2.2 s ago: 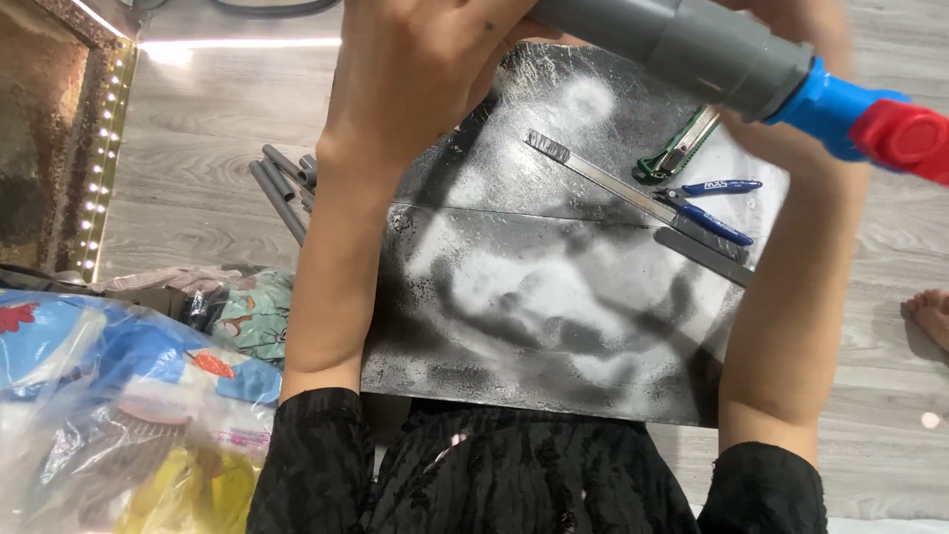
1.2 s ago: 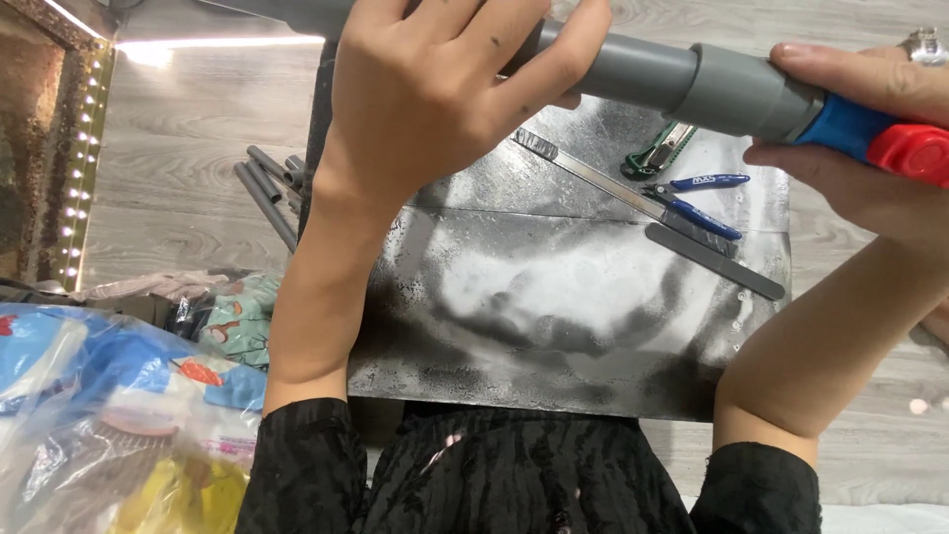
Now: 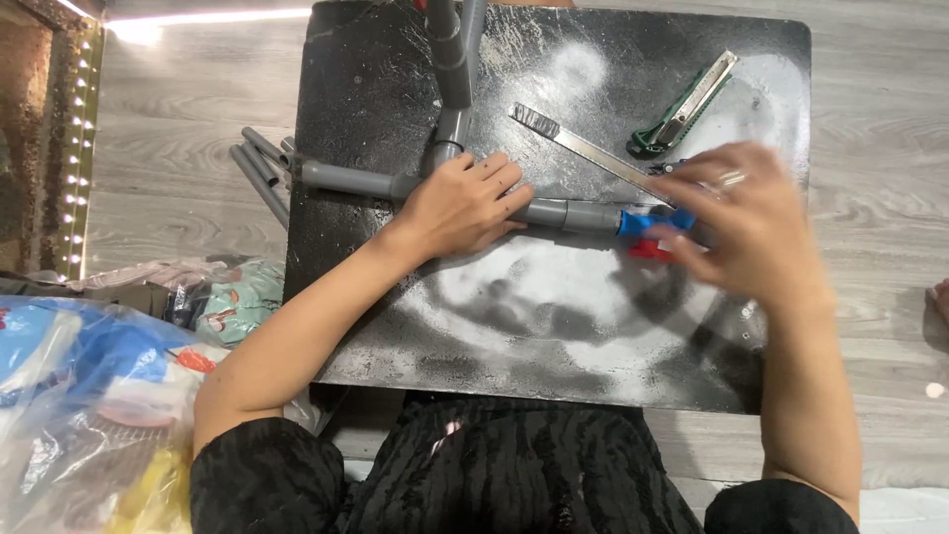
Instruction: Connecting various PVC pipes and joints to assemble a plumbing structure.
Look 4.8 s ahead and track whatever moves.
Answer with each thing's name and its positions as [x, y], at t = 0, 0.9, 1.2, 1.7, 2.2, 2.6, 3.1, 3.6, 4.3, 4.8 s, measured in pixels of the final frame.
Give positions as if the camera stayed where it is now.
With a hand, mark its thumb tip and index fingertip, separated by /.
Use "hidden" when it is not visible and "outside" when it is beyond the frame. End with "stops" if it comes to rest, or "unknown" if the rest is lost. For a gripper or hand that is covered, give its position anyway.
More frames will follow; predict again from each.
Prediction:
blue tap with red handle: [655, 225] [618, 240] [619, 243] [622, 249] [652, 236] [678, 226] [622, 250] [600, 279] [602, 277] [606, 260]
gray hexagonal threaded adapter: [593, 220] [583, 222] [579, 218] [581, 228] [579, 216] [633, 201] [575, 230] [568, 266] [570, 269] [552, 266]
green red-handled ball valve with pipe: [437, 12] [432, 20] [424, 20] [434, 20] [418, 20] [426, 19] stops
left hand: [521, 216]/[518, 182] [530, 228]/[508, 189] [527, 225]/[505, 188] [528, 233]/[507, 195] [528, 228]/[505, 189] [533, 219]/[509, 186] [555, 257]/[556, 191] [565, 290]/[555, 246] [566, 280]/[570, 248] [571, 268]/[555, 255]
right hand: [652, 217]/[651, 176] [595, 241]/[599, 209] [605, 230]/[603, 203] [596, 246]/[599, 215] [612, 222]/[601, 197] [638, 219]/[642, 174] [601, 245]/[594, 215] [580, 274]/[580, 224] [575, 277]/[581, 237] [583, 255]/[584, 229]

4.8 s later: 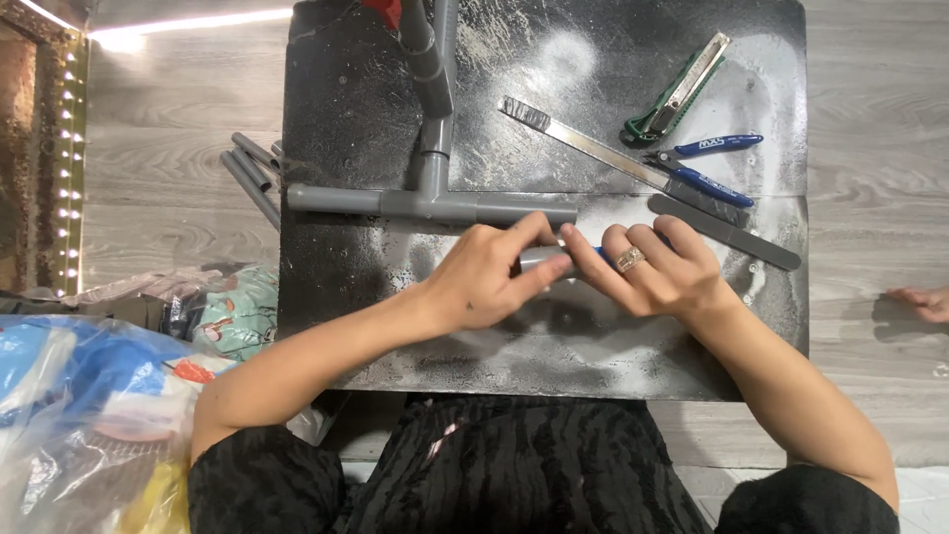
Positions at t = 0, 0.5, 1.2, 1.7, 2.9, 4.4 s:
blue tap with red handle: [601, 255] [603, 266] [591, 264] [585, 267] [584, 264] [590, 247]
gray hexagonal threaded adapter: [546, 263] [560, 263] [548, 261] [547, 260] [555, 272] [548, 225]
left hand: [565, 265]/[548, 251] [558, 272]/[561, 233] [553, 277]/[554, 220] [548, 263]/[550, 234] [547, 254]/[521, 254] [550, 237]/[550, 211]
right hand: [577, 251]/[578, 223] [574, 265]/[582, 224] [572, 257]/[582, 222] [570, 254]/[574, 222] [578, 255]/[573, 229] [572, 244]/[573, 203]

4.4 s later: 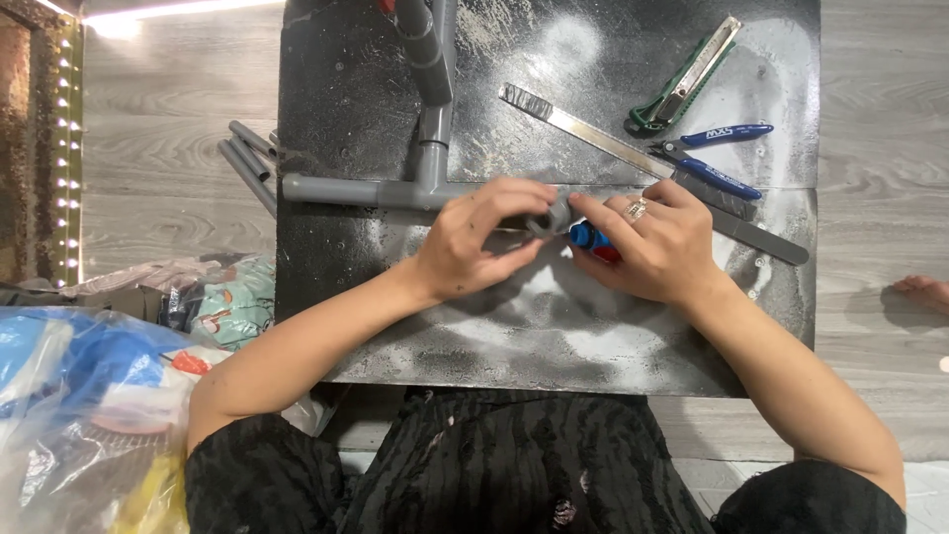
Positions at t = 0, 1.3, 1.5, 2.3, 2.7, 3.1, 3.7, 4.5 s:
gray PVC pipe frame with tee joints: [434, 129] [434, 129] [434, 129] [434, 129] [434, 129] [434, 129] [443, 130] [460, 146]
blue tap with red handle: [593, 239] [711, 68] [667, 35] [710, 13] [761, 70] [750, 90] [760, 86] [760, 86]
gray hexagonal threaded adapter: [550, 217] [676, 50] [638, 35] stops
short gray PVC pipe: [550, 210] [550, 210] [550, 210] [550, 210] [550, 210] [550, 210] [522, 203] [538, 217]
short gray PVC pipe: [334, 190] [334, 190] [334, 190] [334, 190] [334, 190] [334, 190] [345, 210] [360, 223]
gray PVC pipe with coupling: [427, 64] [427, 64] [427, 64] [427, 64] [427, 64] [427, 64] [431, 70] [450, 89]
left hand: [552, 228]/[552, 202] [558, 245]/[558, 208] [557, 246]/[558, 204] [556, 245]/[560, 205] [556, 249]/[566, 211] [549, 239]/[553, 203] [509, 218]/[495, 186] [539, 244]/[511, 205]
right hand: [574, 236]/[576, 193] [662, 70]/[686, 20] [634, 47]/outside [657, 34]/[712, 8] [748, 111]/[761, 48] [752, 110]/[740, 67] [537, 208]/[534, 178] [538, 227]/[561, 207]

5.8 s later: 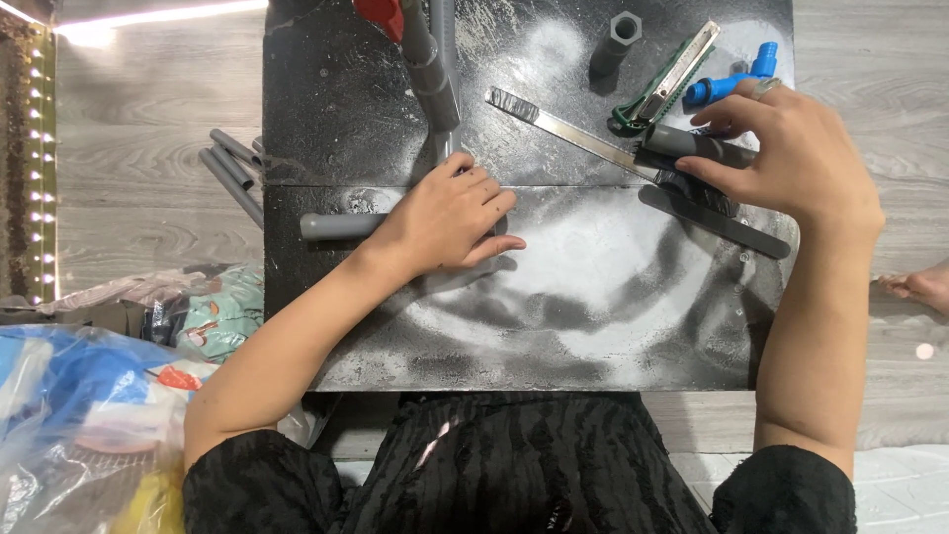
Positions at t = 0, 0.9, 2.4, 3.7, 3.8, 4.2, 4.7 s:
gray PVC pipe frame with tee joints: [443, 145] [449, 151] [477, 137] [471, 131] stops
short gray PVC pipe: [700, 148] [680, 155] stops
short gray PVC pipe: [346, 227] hidden hidden [674, 90] [689, 98] [686, 113] [644, 114]
green red-handled ball valve with pipe: [397, 18] [414, 15] [474, 6] [456, 11] stops
gray PVC pipe with coupling: [432, 89] [437, 93] [471, 72] stops
left hand: [528, 239]/[500, 200] [436, 247]/[419, 195] [472, 209]/[468, 165] [493, 189]/[495, 179] [493, 190]/[495, 183] [498, 193]/[498, 180] [515, 224]/[501, 158]
right hand: [687, 162]/[707, 121] [551, 210]/[565, 220] [515, 206]/[498, 183] [683, 124]/[704, 112] [688, 124]/[707, 91] [686, 128]/[698, 99] [641, 128]/[644, 140]

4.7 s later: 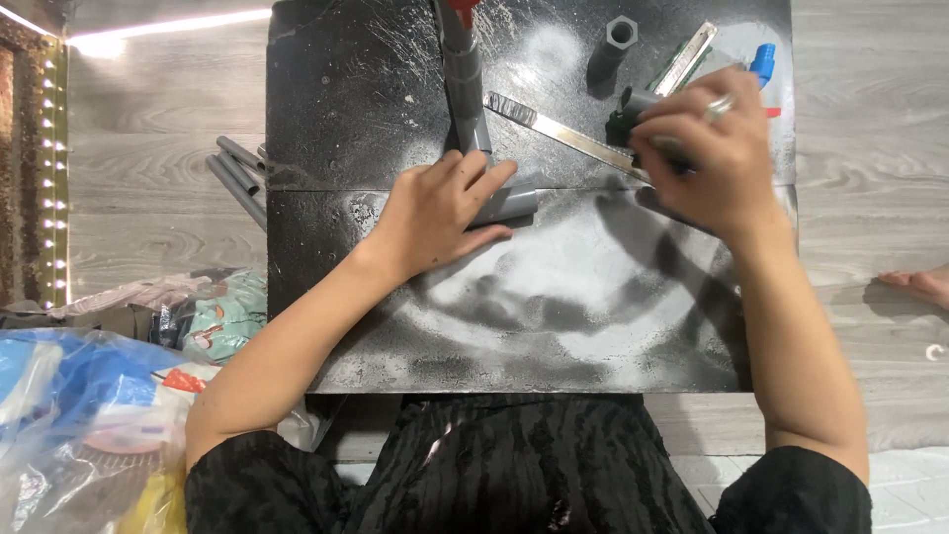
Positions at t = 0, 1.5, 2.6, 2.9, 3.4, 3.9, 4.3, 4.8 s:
gray PVC pipe frame with tee joints: [472, 133] [433, 106] [430, 113] [453, 106] stops
green red-handled ball valve with pipe: [458, 15] hidden [333, 33] [554, 51] [704, 102] [733, 57] [750, 74] [733, 84]
gray PVC pipe with coupling: [464, 79] [417, 85] [407, 83] [412, 59] stops
left hand: [514, 225]/[500, 159] [399, 11]/[410, 2] outside/[350, 26] [569, 110]/[563, 65] [547, 207]/[552, 147] [431, 129]/[404, 103] [431, 126]/[397, 88] [440, 129]/[410, 91]
right hand: [639, 128]/[641, 139] [559, 210]/[553, 204] [558, 193]/[555, 194] [656, 141]/[643, 110] [740, 98]/[710, 77] [735, 84]/[743, 34] [743, 86]/[747, 58] [753, 101]/[712, 77]

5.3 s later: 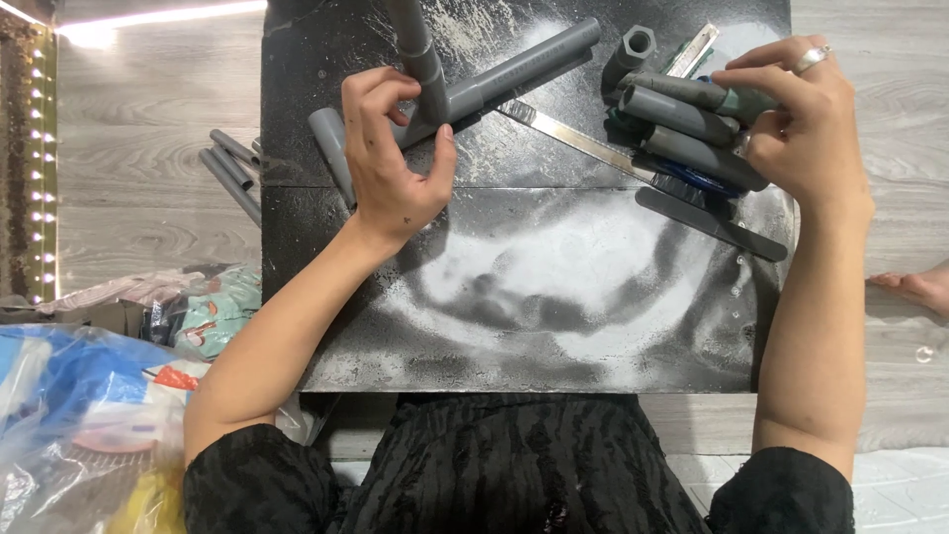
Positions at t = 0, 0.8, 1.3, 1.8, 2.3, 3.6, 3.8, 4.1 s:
gray PVC pipe frame with tee joints: [460, 99] [450, 120] [439, 148] [453, 206] [452, 192] stops
gray PVC pipe with coupling: [420, 59] [401, 60] [383, 77] [398, 157] [418, 97] [634, 157] [629, 165] [625, 171]
left hand: [443, 126]/[415, 86] [423, 88]/[412, 35] [421, 117]/[426, 74] [420, 205]/[443, 182] [450, 148]/[447, 110] [489, 159]/[491, 115] [475, 146]/[472, 109] [474, 152]/[468, 124]
right hand: [780, 123]/[720, 82] [613, 158]/[596, 168] [528, 197]/[496, 144] [510, 205]/[513, 170] [507, 216]/[523, 178] [614, 167]/[609, 119] [630, 178]/[621, 129] [632, 184]/[621, 138]

